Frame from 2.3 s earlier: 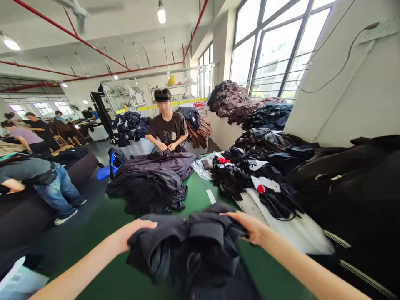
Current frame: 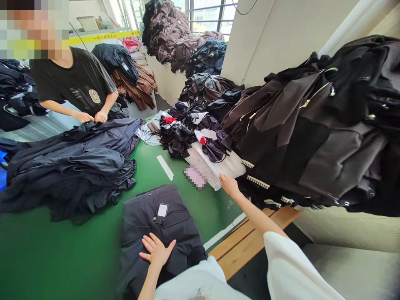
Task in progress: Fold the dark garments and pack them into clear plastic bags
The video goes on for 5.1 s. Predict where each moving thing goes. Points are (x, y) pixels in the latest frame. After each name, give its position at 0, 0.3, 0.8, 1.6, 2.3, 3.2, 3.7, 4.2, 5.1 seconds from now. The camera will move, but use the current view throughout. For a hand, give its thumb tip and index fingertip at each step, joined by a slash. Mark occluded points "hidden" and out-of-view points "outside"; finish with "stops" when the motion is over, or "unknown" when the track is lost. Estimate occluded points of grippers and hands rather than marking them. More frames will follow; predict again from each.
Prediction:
clear plastic bag: (214, 167) (213, 167) (222, 154) hidden hidden outside (91, 285) (116, 262) (147, 177)
left hand: (172, 239)/(149, 236) (172, 240)/(149, 236) (171, 241)/(149, 236) outside outside outside/(84, 298) outside outside/(72, 290) (132, 203)/(133, 204)
right hand: (221, 179)/(220, 176) (229, 165)/(229, 167) (232, 132)/(229, 133) outside unknown

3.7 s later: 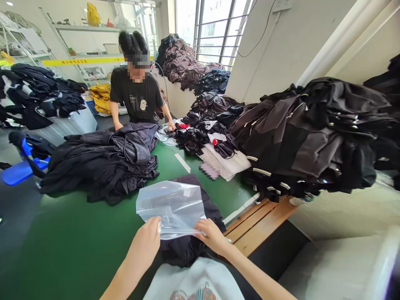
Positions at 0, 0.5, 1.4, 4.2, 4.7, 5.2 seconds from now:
dark buttoned jacket with tag: (186, 238) (186, 238) (186, 238) (183, 208) (184, 213) (185, 214)
clear plastic bag: (172, 208) (173, 211) (176, 166) (169, 167) stops
left hand: (158, 226)/(164, 221) (135, 234)/(137, 233) (164, 184)/(163, 187) (155, 189)/(162, 191) unknown
right hand: (193, 231)/(194, 234) (210, 212)/(210, 213) (198, 174)/(197, 174) (192, 174)/(191, 175) stops

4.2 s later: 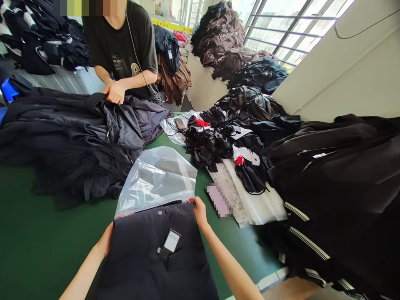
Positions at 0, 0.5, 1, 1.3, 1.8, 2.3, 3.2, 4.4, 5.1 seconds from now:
dark buttoned jacket with tag: (157, 257) (157, 268) (157, 272) (156, 287) stops
clear plastic bag: (159, 179) (157, 181) (158, 180) (159, 180) (159, 183) (161, 181) (168, 181) (160, 192) (159, 215)
right hand: (191, 204)/(189, 203) (190, 207)/(190, 206) (188, 208)/(189, 206) (191, 211)/(189, 207) (192, 217)/(189, 213) (191, 213)/(189, 213) (194, 216)/(193, 213) (192, 232)/(188, 234) (198, 264)/(199, 274)

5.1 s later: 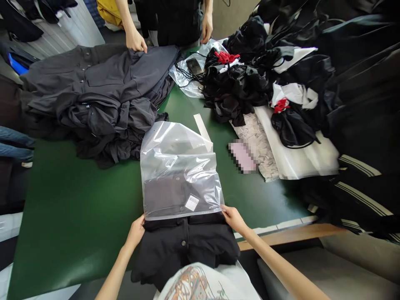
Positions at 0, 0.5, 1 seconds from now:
dark buttoned jacket with tag: (184, 229) (191, 219) (192, 230)
clear plastic bag: (180, 172) (185, 160) (186, 179)
left hand: (146, 223)/(151, 213) (159, 201)/(163, 200) (156, 231)/(159, 227)
right hand: (219, 209)/(220, 215) (222, 202)/(219, 198) unknown

